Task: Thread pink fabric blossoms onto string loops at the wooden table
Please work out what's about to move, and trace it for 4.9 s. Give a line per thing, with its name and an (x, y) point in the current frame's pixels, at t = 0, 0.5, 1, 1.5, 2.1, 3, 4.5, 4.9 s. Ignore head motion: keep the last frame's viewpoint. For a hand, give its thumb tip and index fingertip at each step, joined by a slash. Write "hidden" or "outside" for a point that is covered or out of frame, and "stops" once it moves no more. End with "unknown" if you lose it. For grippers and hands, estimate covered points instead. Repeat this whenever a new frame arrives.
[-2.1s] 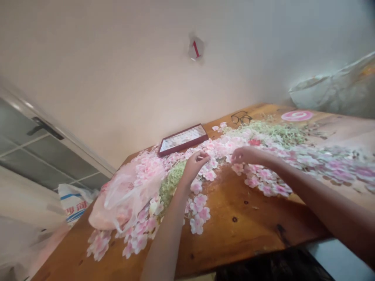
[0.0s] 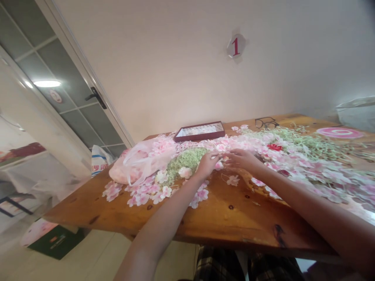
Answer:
left hand: (224, 155)/(226, 155) (215, 148)/(216, 150) (221, 152)/(218, 152) (218, 153)/(216, 152) (218, 153)/(216, 154) (218, 152)/(218, 154) (220, 152)/(217, 152) (227, 156)/(227, 158)
right hand: (225, 154)/(225, 157) (231, 152)/(231, 154) (233, 156)/(231, 152) (235, 156)/(235, 153) (234, 160)/(231, 157) (236, 156)/(234, 155) stops

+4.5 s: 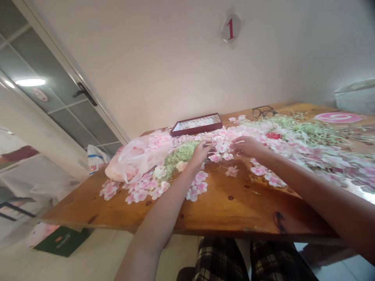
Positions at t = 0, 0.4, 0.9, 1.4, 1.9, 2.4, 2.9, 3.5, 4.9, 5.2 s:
left hand: (217, 143)/(214, 144) (225, 147)/(225, 149) (221, 145)/(219, 140) (221, 145)/(220, 146) (217, 144)/(215, 145) (214, 145)/(212, 146) (215, 145)/(213, 146) (219, 147)/(217, 147) (224, 145)/(225, 147) (222, 144)/(225, 145)
right hand: (231, 146)/(232, 146) (231, 147)/(233, 147) (224, 145)/(226, 150) (225, 145)/(229, 151) (232, 140)/(231, 144) (230, 146)/(229, 147) (231, 143)/(231, 142) (226, 146)/(224, 148) (226, 148)/(225, 142) (227, 147)/(226, 140)

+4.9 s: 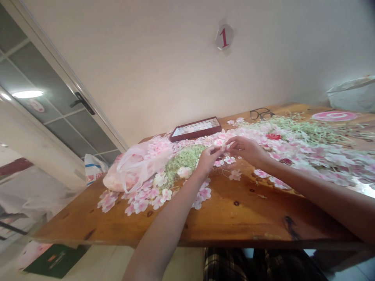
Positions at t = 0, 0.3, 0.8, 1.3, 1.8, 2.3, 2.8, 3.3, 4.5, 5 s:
string loop with pink blossoms: (224, 149) (226, 149) (224, 154) (228, 153) (236, 148) (228, 146) (228, 148) (227, 144) (228, 148) (229, 154)
left hand: (226, 148)/(227, 151) (224, 147)/(227, 149) (227, 155)/(227, 155) (227, 151)/(226, 153) (232, 168)/(234, 170) (225, 148)/(224, 149) (225, 147)/(224, 146) (222, 144)/(223, 144) (227, 148)/(226, 150) (226, 154)/(225, 156)
right hand: (228, 151)/(227, 145) (229, 150)/(227, 143) (226, 155)/(221, 149) (229, 152)/(232, 155) (234, 143)/(239, 147) (231, 142)/(234, 148) (231, 143)/(237, 149) (230, 141)/(235, 148) (229, 145)/(235, 154) (233, 151)/(234, 153)

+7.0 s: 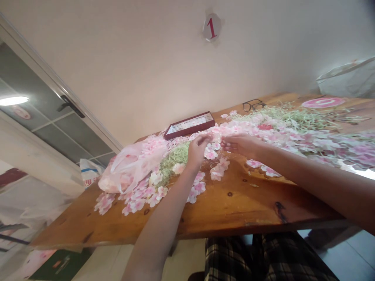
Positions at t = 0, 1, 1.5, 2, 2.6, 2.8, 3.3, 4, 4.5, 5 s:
left hand: (210, 137)/(211, 137) (214, 145)/(213, 141) (222, 146)/(223, 145) (219, 145)/(219, 146) (219, 145)/(218, 145) (213, 142)/(215, 139) (214, 140)/(212, 141) (216, 141)/(214, 136) (217, 143)/(214, 142) (213, 142)/(211, 144)
right hand: (224, 138)/(224, 139) (223, 143)/(228, 142) (222, 144)/(223, 147) (223, 143)/(226, 144) (220, 140)/(221, 142) (223, 136)/(223, 139) (227, 137)/(228, 135) (219, 143)/(221, 146) (219, 144)/(222, 147) (224, 147)/(222, 149)

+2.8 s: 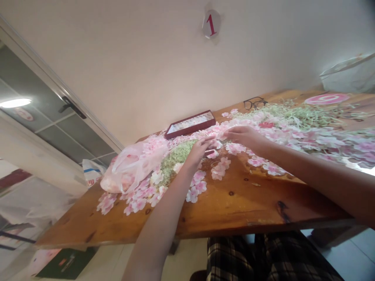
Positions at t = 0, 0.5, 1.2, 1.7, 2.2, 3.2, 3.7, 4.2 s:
string loop with pink blossoms: (219, 140) (218, 141) (218, 143) (219, 142) (216, 144) (196, 141) (213, 141) (217, 140)
left hand: (214, 140)/(215, 138) (214, 139)/(212, 140) (216, 140)/(214, 135) (217, 142)/(215, 141) (213, 141)/(212, 143) (192, 136)/(192, 137) (212, 141)/(210, 142) (217, 140)/(216, 143)
right hand: (224, 135)/(224, 138) (228, 136)/(229, 133) (219, 142)/(222, 145) (220, 143)/(223, 146) (225, 146)/(223, 148) (205, 152)/(203, 152) (219, 142)/(218, 142) (221, 142)/(220, 138)

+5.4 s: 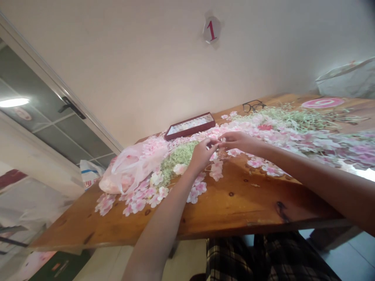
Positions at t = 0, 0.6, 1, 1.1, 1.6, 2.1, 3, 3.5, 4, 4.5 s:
string loop with pink blossoms: (220, 142) (221, 144) (217, 146) (216, 146) (218, 146) (218, 146) (218, 140) (220, 140) (223, 135) (224, 134)
pink fabric blossom: (216, 173) (216, 173) (212, 156) (211, 156) hidden hidden hidden hidden hidden hidden
left hand: (221, 144)/(221, 144) (213, 167)/(215, 166) (213, 148)/(211, 151) (213, 145)/(213, 149) (216, 149)/(216, 144) (213, 142)/(213, 143) (212, 139)/(218, 141) (215, 138)/(219, 139) (218, 137)/(222, 135) (217, 137)/(222, 134)
right hand: (219, 144)/(219, 146) (225, 141)/(229, 145) (223, 144)/(225, 147) (221, 148)/(225, 151) (223, 140)/(230, 143) (221, 145)/(228, 146) (220, 136)/(221, 140) (220, 134)/(222, 140) (224, 130)/(229, 136) (224, 130)/(228, 136)

